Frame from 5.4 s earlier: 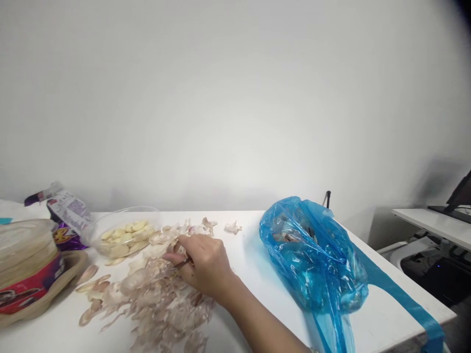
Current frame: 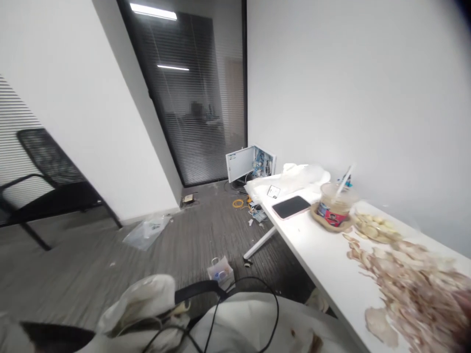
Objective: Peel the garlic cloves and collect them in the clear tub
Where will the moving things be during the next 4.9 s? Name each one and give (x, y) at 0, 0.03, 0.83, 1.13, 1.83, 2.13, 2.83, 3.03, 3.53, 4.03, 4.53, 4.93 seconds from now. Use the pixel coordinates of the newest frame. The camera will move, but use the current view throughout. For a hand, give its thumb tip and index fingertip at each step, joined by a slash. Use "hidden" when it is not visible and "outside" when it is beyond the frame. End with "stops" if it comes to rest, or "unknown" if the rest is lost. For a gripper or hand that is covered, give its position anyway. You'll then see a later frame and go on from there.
garlic clove: hidden hidden hidden outside outside (468, 270) (452, 267) (443, 263) (441, 265) stops

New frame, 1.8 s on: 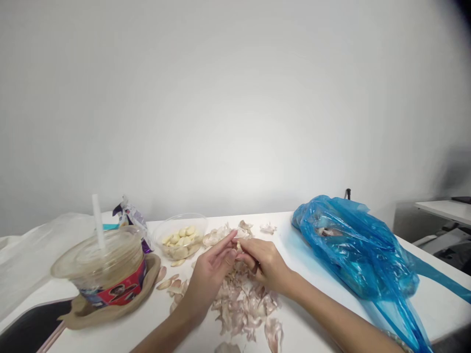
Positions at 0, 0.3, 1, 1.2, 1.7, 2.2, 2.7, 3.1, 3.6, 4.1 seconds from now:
garlic clove: (239, 246) (237, 246) (234, 249) stops
small thin metal peeling tool: hidden (246, 245) (252, 242) (253, 241) (251, 251) (250, 255) stops
left hand: (237, 250)/(236, 232) (237, 252)/(238, 240) (237, 251)/(236, 241) (235, 251)/(237, 242) (237, 255)/(235, 248) (237, 256)/(235, 249) (236, 256)/(235, 248) (237, 257)/(235, 249) (240, 259)/(236, 248) (241, 253)/(237, 240)
right hand: (241, 258)/(234, 252) (253, 245)/(238, 247) (244, 244)/(240, 242) (247, 242)/(239, 235) (244, 254)/(235, 251) (244, 256)/(233, 254) (245, 258)/(233, 254) (246, 257)/(234, 257) (252, 257)/(236, 259) (253, 255)/(237, 256)

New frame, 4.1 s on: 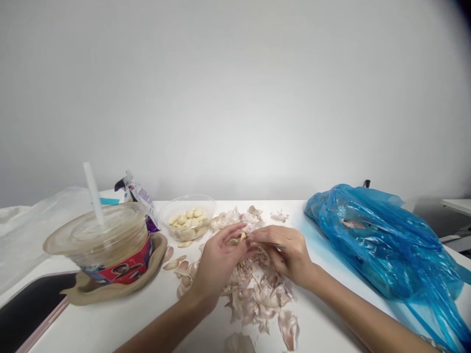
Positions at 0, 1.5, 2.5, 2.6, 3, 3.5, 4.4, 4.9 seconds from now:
small thin metal peeling tool: (265, 243) (260, 244) (261, 245) (261, 246) (258, 248) stops
left hand: (253, 239)/(247, 225) (239, 229)/(241, 224) (242, 233)/(245, 225) stops
right hand: (266, 243)/(249, 243) (263, 245)/(247, 244) (258, 246)/(246, 250) (257, 247)/(246, 251) (254, 251)/(245, 258) (254, 251)/(243, 255) stops

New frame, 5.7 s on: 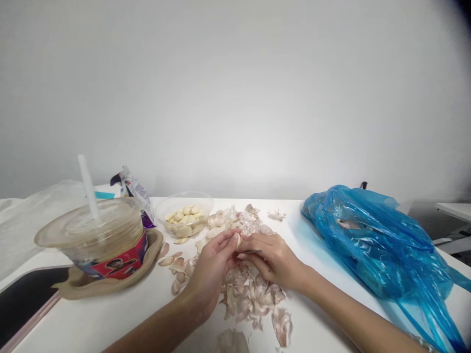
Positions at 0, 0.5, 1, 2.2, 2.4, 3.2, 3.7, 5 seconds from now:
right hand: (245, 256)/(239, 259) (247, 254)/(237, 253) (251, 251)/(238, 249) (249, 255)/(236, 253) (250, 254)/(236, 252) (249, 255)/(237, 253) (253, 252)/(239, 246) (248, 258)/(235, 254)

